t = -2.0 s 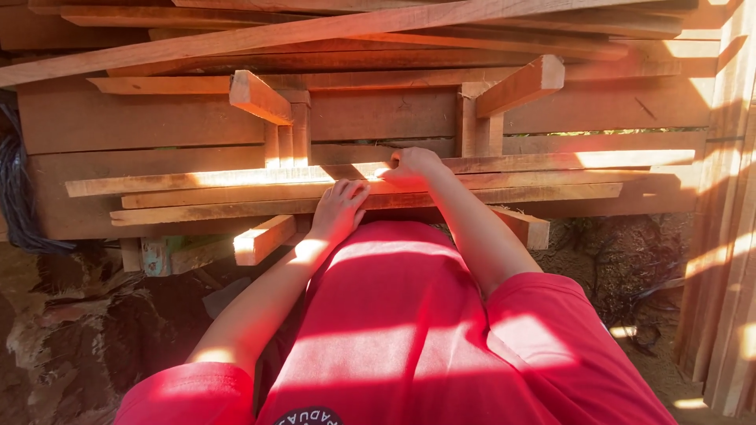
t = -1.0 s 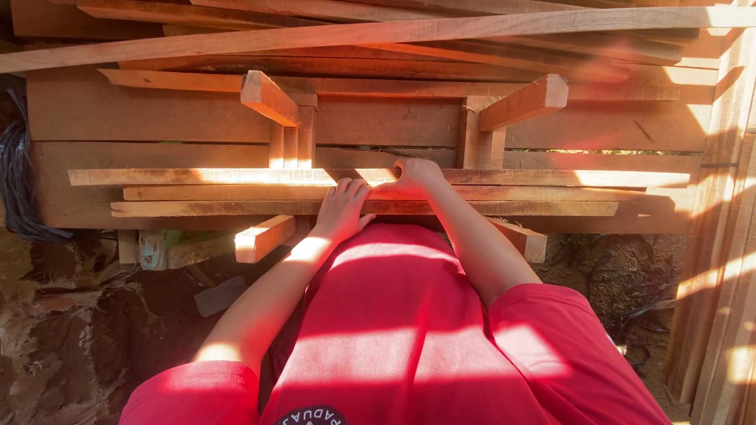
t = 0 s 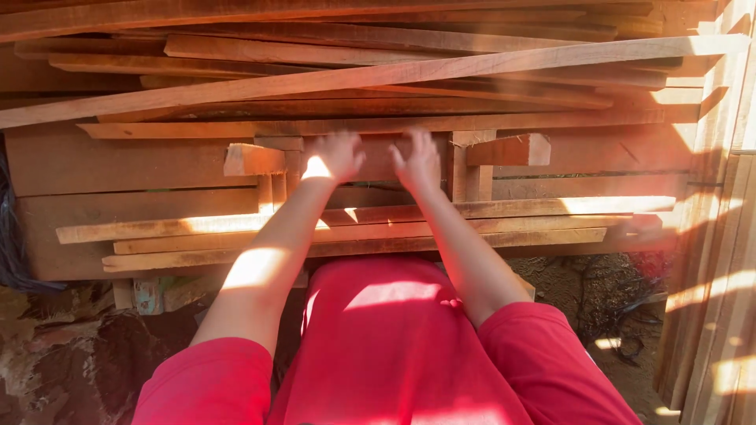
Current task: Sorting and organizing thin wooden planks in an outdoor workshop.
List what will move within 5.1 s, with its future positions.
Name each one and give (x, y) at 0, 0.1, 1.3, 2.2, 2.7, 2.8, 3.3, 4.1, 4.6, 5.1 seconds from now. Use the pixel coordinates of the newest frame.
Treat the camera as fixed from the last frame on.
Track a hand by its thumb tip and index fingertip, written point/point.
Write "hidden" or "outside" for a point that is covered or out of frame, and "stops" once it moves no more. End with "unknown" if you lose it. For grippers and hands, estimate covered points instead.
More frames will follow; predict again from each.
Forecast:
long pale wooden plank: (354, 77) (354, 77) (393, 201) (353, 181) (348, 202) (350, 206) (355, 226) (356, 260) (354, 263) (358, 257)
left hand: (361, 155)/(356, 148) (348, 111)/(342, 90) (370, 233)/(355, 228) (370, 194)/(366, 172) (372, 229)/(363, 196) (370, 230)/(364, 204) (357, 244)/(357, 224) (351, 282)/(353, 262) (351, 286)/(354, 266) (355, 278)/(358, 258)
right hand: (392, 150)/(406, 131) (403, 113)/(417, 84) (433, 231)/(452, 212) (391, 187)/(401, 177) (390, 214)/(399, 198) (389, 222)/(401, 206) (398, 247)/(400, 229) (400, 283)/(398, 266) stops

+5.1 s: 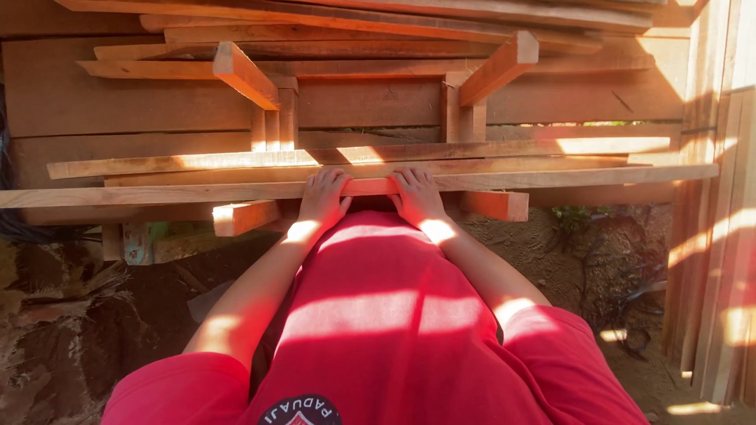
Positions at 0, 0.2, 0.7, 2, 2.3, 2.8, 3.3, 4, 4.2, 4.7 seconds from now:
left hand: (349, 201)/(351, 178) (348, 200)/(346, 180) (354, 198)/(351, 182) (357, 198)/(353, 179) (357, 199)/(350, 188) (356, 193)/(352, 188) (348, 200)/(350, 179) (348, 201)/(350, 176) (348, 198)/(350, 175) (348, 148)/(338, 149)
right hand: (392, 198)/(391, 176) (391, 197)/(391, 176) (383, 198)/(390, 183) (387, 198)/(389, 181) (383, 197)/(387, 181) (377, 198)/(382, 185) (377, 198)/(369, 178) (370, 156)/(389, 146) stops

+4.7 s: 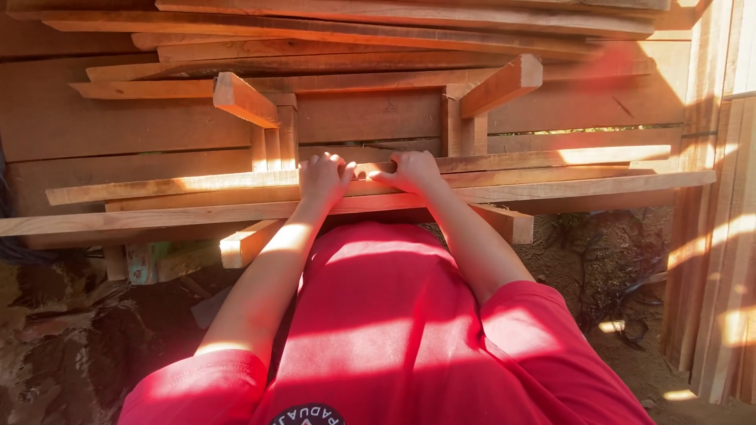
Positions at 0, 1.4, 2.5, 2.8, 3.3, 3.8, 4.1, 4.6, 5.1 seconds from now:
shorter orange-brown wooden plank: (325, 31) (331, 31) (344, 4) (359, 51) (343, 121) (367, 128) (364, 143) (368, 159) (369, 193)
left hand: (352, 169)/(341, 170) (325, 43)/(311, 25) (306, 30)/(302, 13) (334, 84)/(318, 56) (351, 131)/(345, 121) (352, 141)/(346, 122) (348, 139)/(343, 140) (361, 218)/(359, 195) (350, 226)/(356, 210)
right hand: (374, 176)/(394, 167) (394, 48)/(416, 40) (415, 22)/outside (420, 79)/(430, 33) (409, 130)/(411, 116) (380, 121)/(393, 111) (376, 139)/(386, 137) (373, 168)/(392, 152) (382, 205)/(382, 183)

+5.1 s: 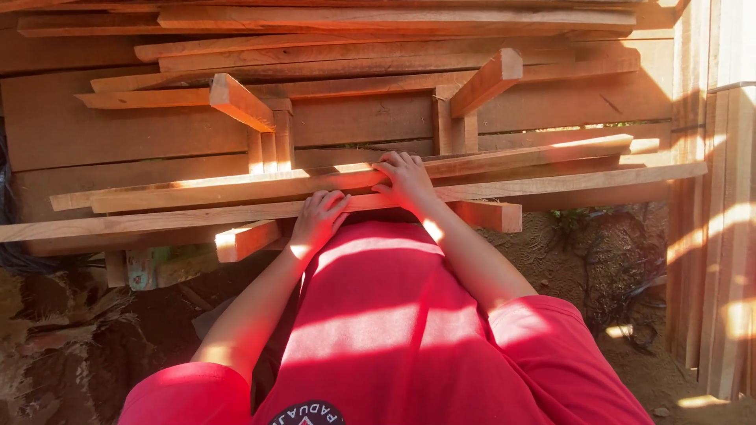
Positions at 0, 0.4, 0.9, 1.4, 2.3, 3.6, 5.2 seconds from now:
shorter orange-brown wooden plank: (364, 178) (366, 183) (368, 187) (365, 186) (361, 181) (361, 127) (360, 142)
left hand: (345, 212)/(351, 196) (343, 213)/(348, 204) (342, 213)/(347, 207) (343, 211)/(347, 206) (343, 211)/(347, 204) (368, 190)/(352, 151) outside
right hand: (377, 190)/(376, 168) (379, 190)/(380, 174) (378, 192)/(383, 174) (376, 195)/(380, 180) (372, 190)/(371, 171) (362, 123)/(368, 116) outside

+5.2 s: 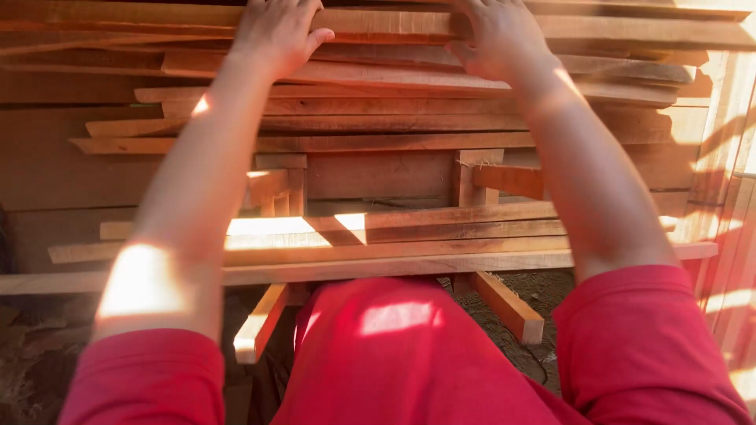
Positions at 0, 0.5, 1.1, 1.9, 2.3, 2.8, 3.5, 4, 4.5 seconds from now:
long dark brown wooden plank: (384, 26) (398, 248) (371, 195) (369, 209) (369, 240) (368, 263) (365, 268) (361, 269) (358, 275)
left hand: (329, 34)/(311, 18) (339, 267)/(343, 232) (356, 203)/(355, 186) (354, 218)/(338, 206) (354, 254)/(349, 239) (354, 272)/(346, 254) (357, 283)/(353, 264) (356, 283)/(355, 261) (362, 295)/(354, 263)
right hand: (455, 47)/(463, 18) (455, 266)/(457, 246) (412, 211)/(415, 186) (400, 220)/(418, 206) (404, 255)/(412, 237) (401, 272)/(407, 253) (388, 277)/(395, 261) (388, 282)/(392, 264) (384, 291)/(386, 264)

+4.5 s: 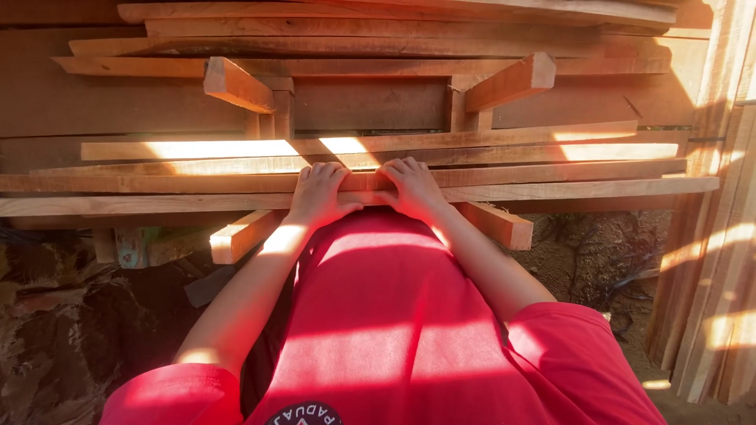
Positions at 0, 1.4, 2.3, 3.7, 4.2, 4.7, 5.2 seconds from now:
shorter orange-brown wooden plank: (360, 144) (360, 144) (360, 144) (360, 144) (374, 146) (372, 146) (374, 136)
long dark brown wooden plank: (352, 182) (345, 176) (364, 199) (357, 201) (362, 196) stops
left hand: (356, 204)/(349, 171) (363, 191)/(353, 166) (362, 218)/(356, 198) (357, 216)/(354, 194) (364, 212)/(360, 189) stops
right hand: (378, 197)/(381, 170) (369, 150)/(376, 126) (385, 217)/(390, 199) (378, 200)/(387, 184) (359, 166)/(373, 146) (359, 163)/(372, 142) (367, 143)/(372, 132)

